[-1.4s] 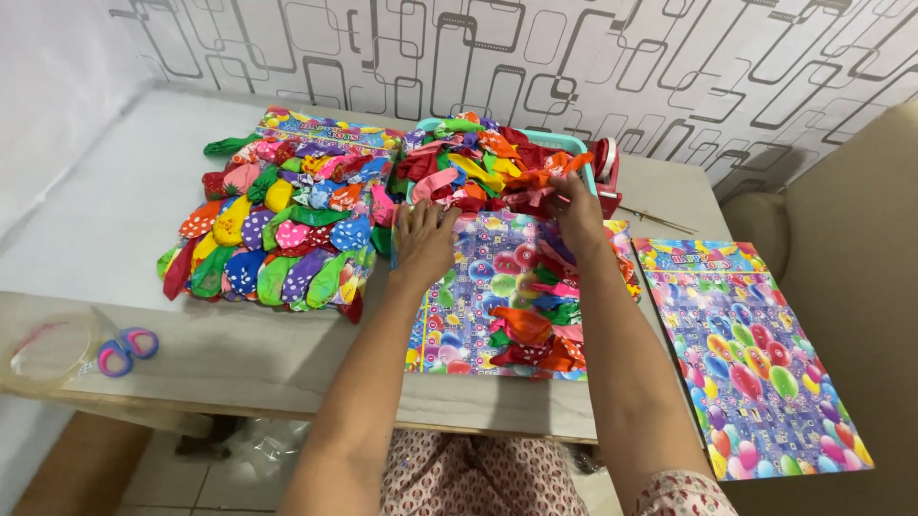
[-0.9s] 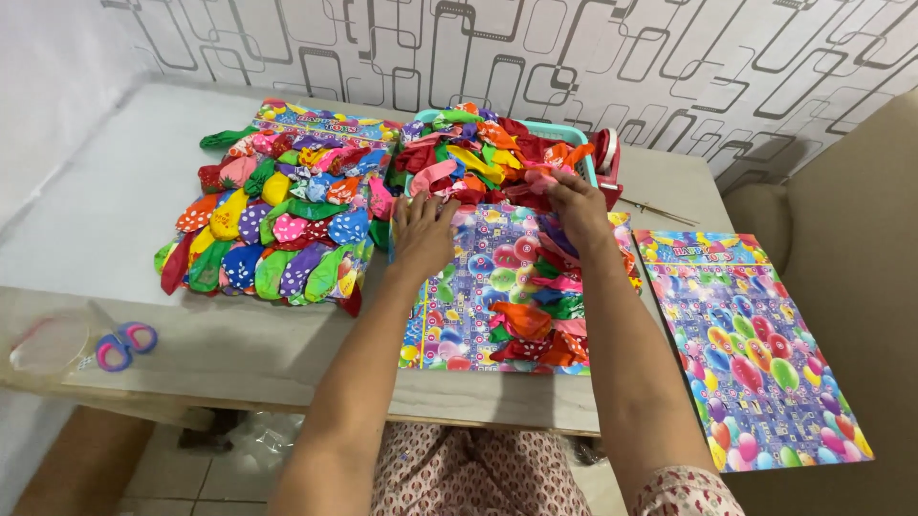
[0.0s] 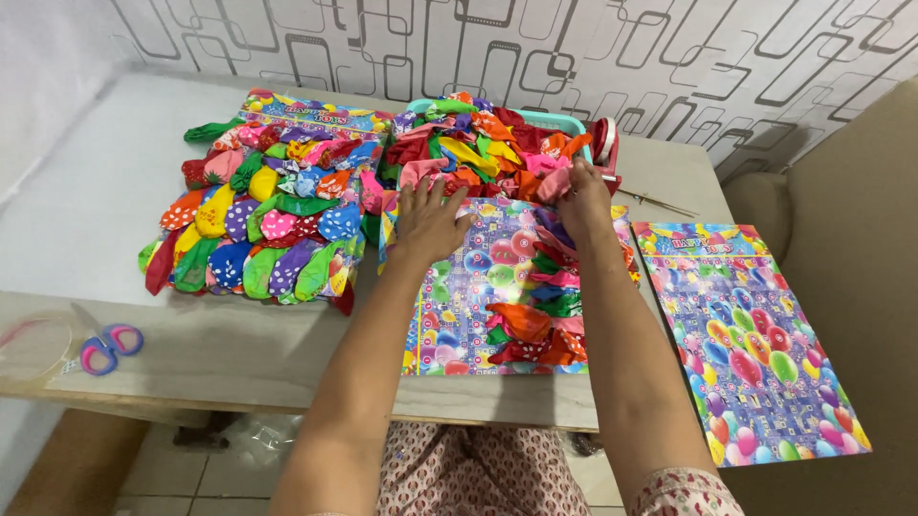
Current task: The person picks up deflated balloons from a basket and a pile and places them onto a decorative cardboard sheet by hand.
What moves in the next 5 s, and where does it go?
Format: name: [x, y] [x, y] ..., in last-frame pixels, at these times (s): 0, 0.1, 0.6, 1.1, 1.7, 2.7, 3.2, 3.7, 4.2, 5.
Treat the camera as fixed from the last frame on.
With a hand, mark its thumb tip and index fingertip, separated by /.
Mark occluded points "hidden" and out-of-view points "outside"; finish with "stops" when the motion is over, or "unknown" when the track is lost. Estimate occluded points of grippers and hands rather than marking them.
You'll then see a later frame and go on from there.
blue deflated balloon: hidden hidden hidden hidden hidden [518, 139] [529, 170] [541, 195] [517, 277] [526, 281]
left hand: [473, 214]/[463, 190] [473, 214]/[457, 191] [475, 217]/[452, 195] [465, 229]/[456, 200] [462, 157]/[461, 137] [458, 176]/[467, 153] [509, 179]/[498, 166] [515, 201]/[507, 195] [494, 280]/[492, 277] [505, 270]/[503, 264]
right hand: [581, 163]/[583, 160] [585, 163]/[589, 160] [478, 194]/[497, 182] [478, 215]/[499, 198] [527, 144]/[540, 151] [527, 146]/[534, 138] [532, 177]/[546, 158] [555, 186]/[569, 161] [529, 271]/[531, 266] [506, 283]/[508, 270]

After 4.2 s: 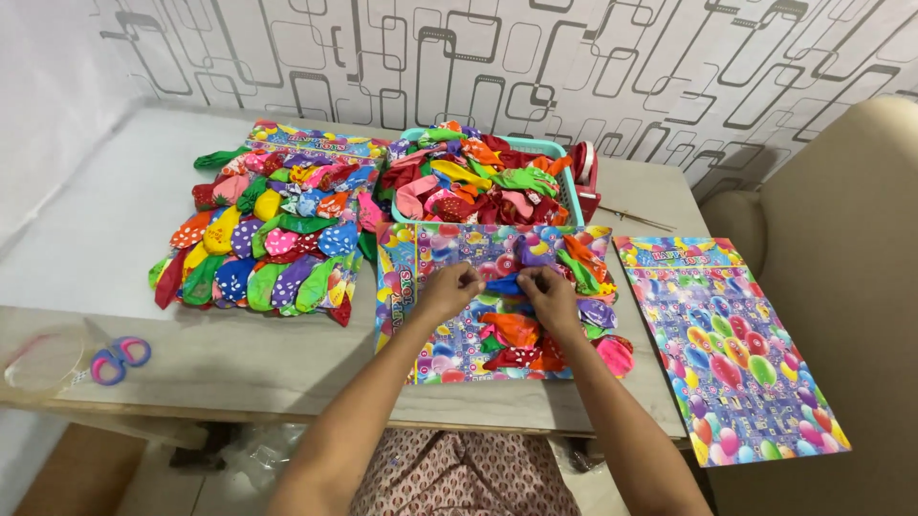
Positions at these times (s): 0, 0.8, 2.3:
left hand: [482, 287]/[480, 286] [492, 277]/[489, 272] [518, 230]/[515, 232]
right hand: [515, 279]/[517, 275] [493, 290]/[494, 278] [533, 237]/[538, 223]

